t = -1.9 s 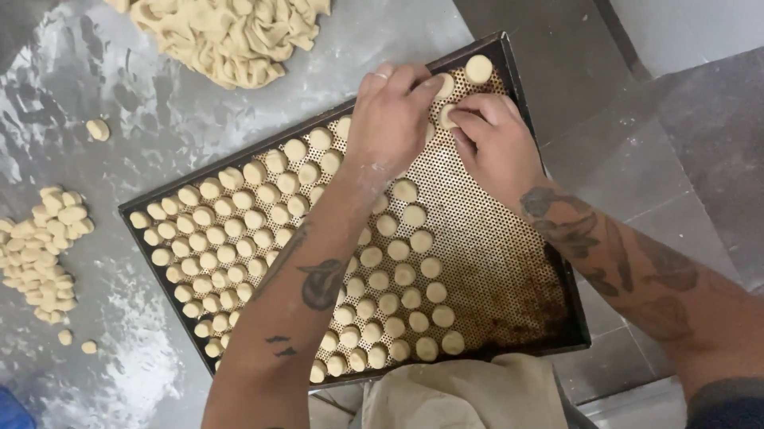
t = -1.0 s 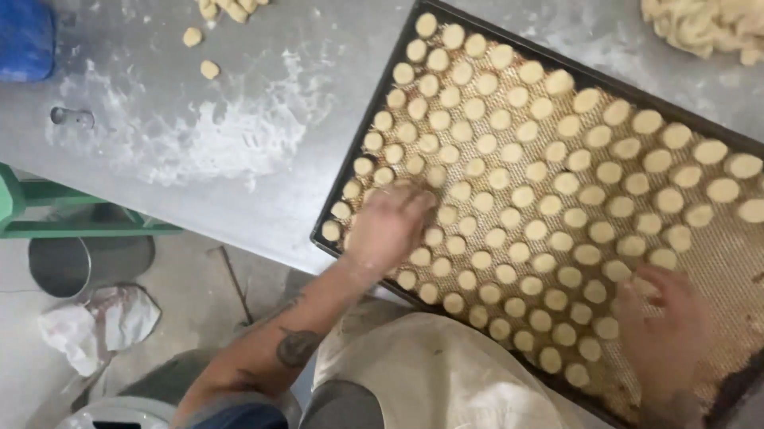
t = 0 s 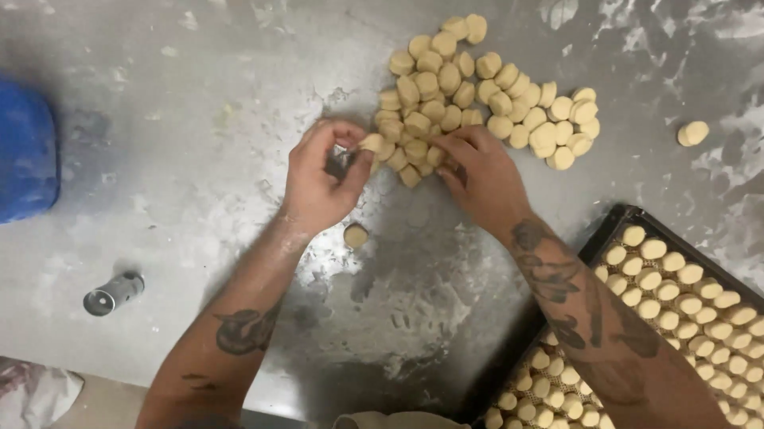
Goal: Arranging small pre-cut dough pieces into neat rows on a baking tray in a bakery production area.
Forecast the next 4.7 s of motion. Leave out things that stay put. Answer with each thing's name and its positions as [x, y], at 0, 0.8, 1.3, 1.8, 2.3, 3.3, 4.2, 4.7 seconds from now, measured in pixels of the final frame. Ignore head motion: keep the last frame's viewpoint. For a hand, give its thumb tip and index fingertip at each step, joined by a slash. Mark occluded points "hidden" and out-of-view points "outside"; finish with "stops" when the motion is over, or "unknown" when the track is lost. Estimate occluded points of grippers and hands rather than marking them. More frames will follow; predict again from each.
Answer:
stack of round dough pieces: [371, 143] [369, 137] [367, 134] [401, 141] [349, 133] [377, 244] [574, 426] outside
stack of round dough pieces: [436, 155] [452, 138] [418, 172] [464, 202] [447, 213] [463, 155] outside outside
left hand: [372, 152]/[366, 135] [418, 145]/[416, 125] [383, 144]/[378, 104] [415, 145]/[402, 124] [366, 147]/[357, 122] [386, 278]/[371, 206] outside/[585, 403] outside
right hand: [441, 171]/[433, 141] [442, 144]/[453, 125] [408, 187]/[419, 147] [462, 207]/[458, 183] [443, 230]/[442, 197] [452, 170]/[473, 138] outside outside

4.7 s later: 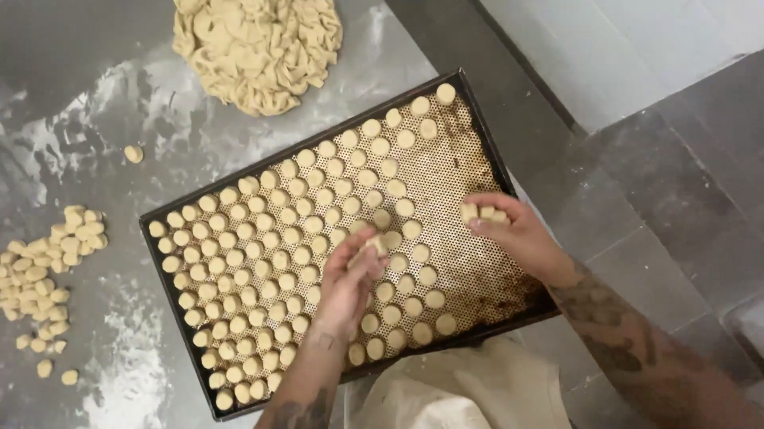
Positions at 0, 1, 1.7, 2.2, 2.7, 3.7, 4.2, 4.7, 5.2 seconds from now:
stack of round dough pieces: [371, 249] [408, 186] [385, 200] [429, 196] [428, 200] hidden hidden hidden hidden
stack of round dough pieces: [485, 214] [456, 178] [474, 169] [472, 194] [448, 188] hidden hidden hidden hidden
left hand: [374, 246]/[376, 230] [423, 196]/[415, 173] [403, 202]/[391, 184] [424, 207]/[429, 195] [421, 217]/[429, 198] [369, 307]/[368, 274] [32, 309]/outside outside [1, 322]/outside
right hand: [466, 225]/[465, 197] [447, 186]/[443, 161] [458, 178]/[463, 159] [467, 196]/[460, 189] [458, 201]/[449, 183] [454, 257]/[473, 210] [225, 382]/[223, 355] [35, 293]/[24, 287] outside

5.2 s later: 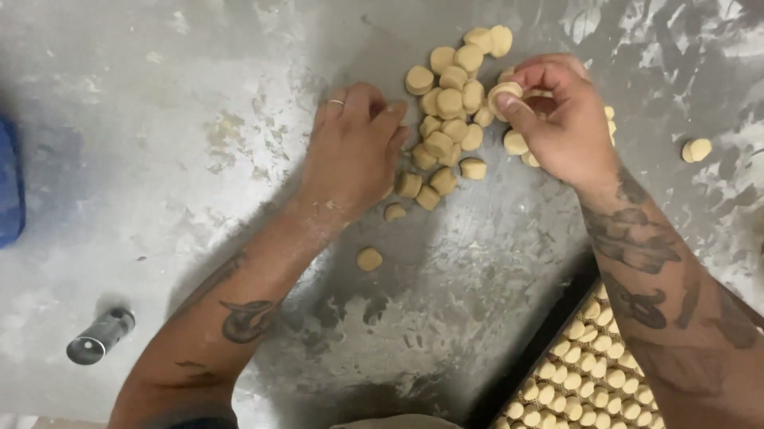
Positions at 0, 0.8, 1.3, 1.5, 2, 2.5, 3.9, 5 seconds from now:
stack of round dough pieces: [379, 137] [395, 132] [426, 94] [421, 98] [439, 318] outside hidden outside
stack of round dough pieces: [505, 99] [473, 78] [493, 21] [475, 52] [636, 365] outside outside outside
left hand: [402, 131]/[399, 111] [392, 146]/[420, 95] [431, 126]/[456, 73] [427, 129]/[438, 54] [448, 332]/[448, 283] outside outside outside
right hand: [502, 96]/[510, 89] [463, 95]/[470, 55] outside/[505, 8] [458, 71]/[463, 48] [618, 383]/[628, 338] outside outside outside

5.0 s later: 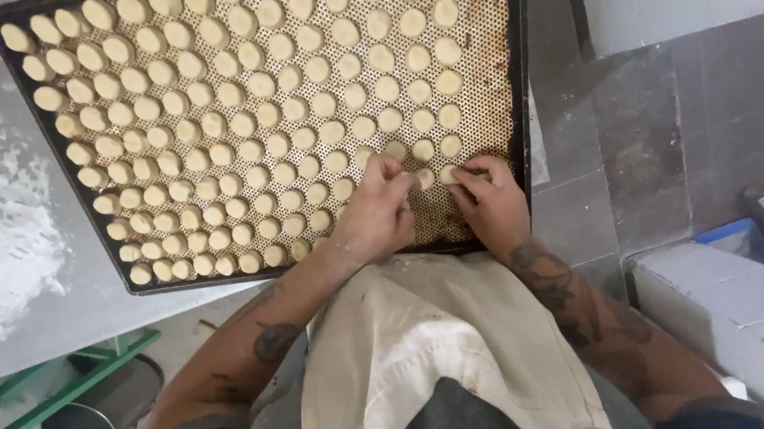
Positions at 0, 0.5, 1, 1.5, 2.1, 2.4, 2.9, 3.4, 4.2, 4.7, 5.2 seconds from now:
stack of round dough pieces: [423, 179] [425, 213] [425, 209] [426, 207] [430, 226] [432, 235] hidden hidden hidden hidden hidden
stack of round dough pieces: [451, 175] [465, 208] [467, 208] [450, 203] [452, 227] [451, 229] hidden hidden hidden hidden hidden
left hand: [408, 208]/[417, 185] [433, 226]/[429, 200] [418, 220]/[426, 201] [420, 226]/[427, 212] [435, 249]/[434, 230] [433, 237]/[429, 231] [310, 252]/[324, 237] outside outside outside outside
right hand: [453, 185]/[455, 169] [458, 213]/[464, 199] [459, 216]/[466, 203] [451, 214]/[451, 201] [455, 234]/[454, 222] [453, 235]/[455, 226] [431, 227]/[421, 219] [146, 259]/[166, 251] outside outside outside

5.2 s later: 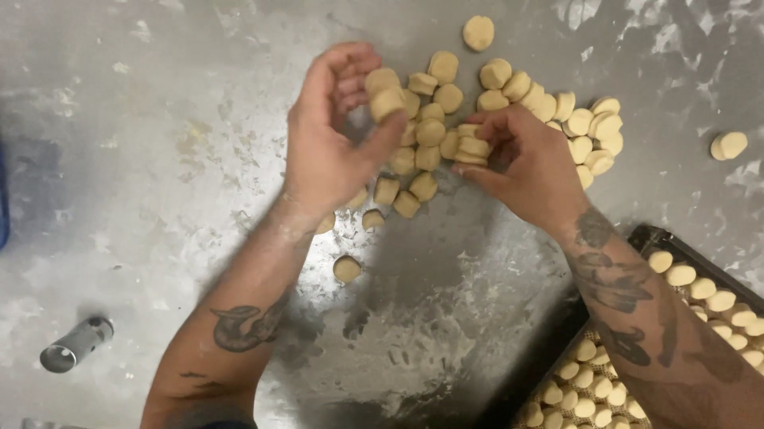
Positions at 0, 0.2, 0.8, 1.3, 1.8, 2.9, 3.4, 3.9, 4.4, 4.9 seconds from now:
stack of round dough pieces: [386, 95] [412, 111] [419, 169] outside outside outside outside outside outside outside
stack of round dough pieces: [472, 145] [503, 90] [571, 165] outside outside outside outside outside outside outside
left hand: [402, 117]/[369, 54] [421, 123]/[414, 78] [434, 204]/[406, 133] outside outside outside outside outside outside outside
right hand: [463, 170]/[488, 147] [494, 92]/[502, 55] [575, 186]/[590, 116] outside outside outside outside outside outside outside

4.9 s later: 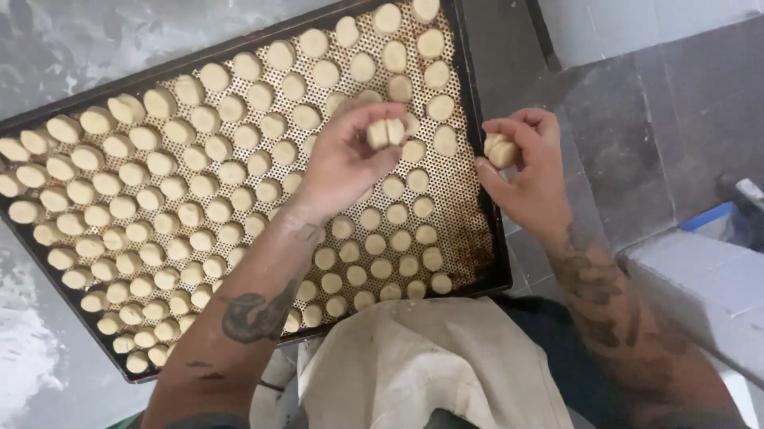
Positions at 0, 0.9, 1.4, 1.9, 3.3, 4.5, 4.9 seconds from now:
stack of round dough pieces: [386, 133] [452, 172] [451, 232] [450, 232] hidden hidden hidden
stack of round dough pieces: [500, 149] [458, 208] [481, 242] [475, 226] hidden hidden hidden
left hand: [399, 152]/[401, 106] [439, 190]/[453, 180] [446, 244]/[455, 218] [457, 241]/[455, 228] outside outside outside
right hand: [483, 158]/[490, 126] [452, 213]/[451, 195] [476, 252]/[481, 229] [483, 233]/[475, 227] outside outside outside

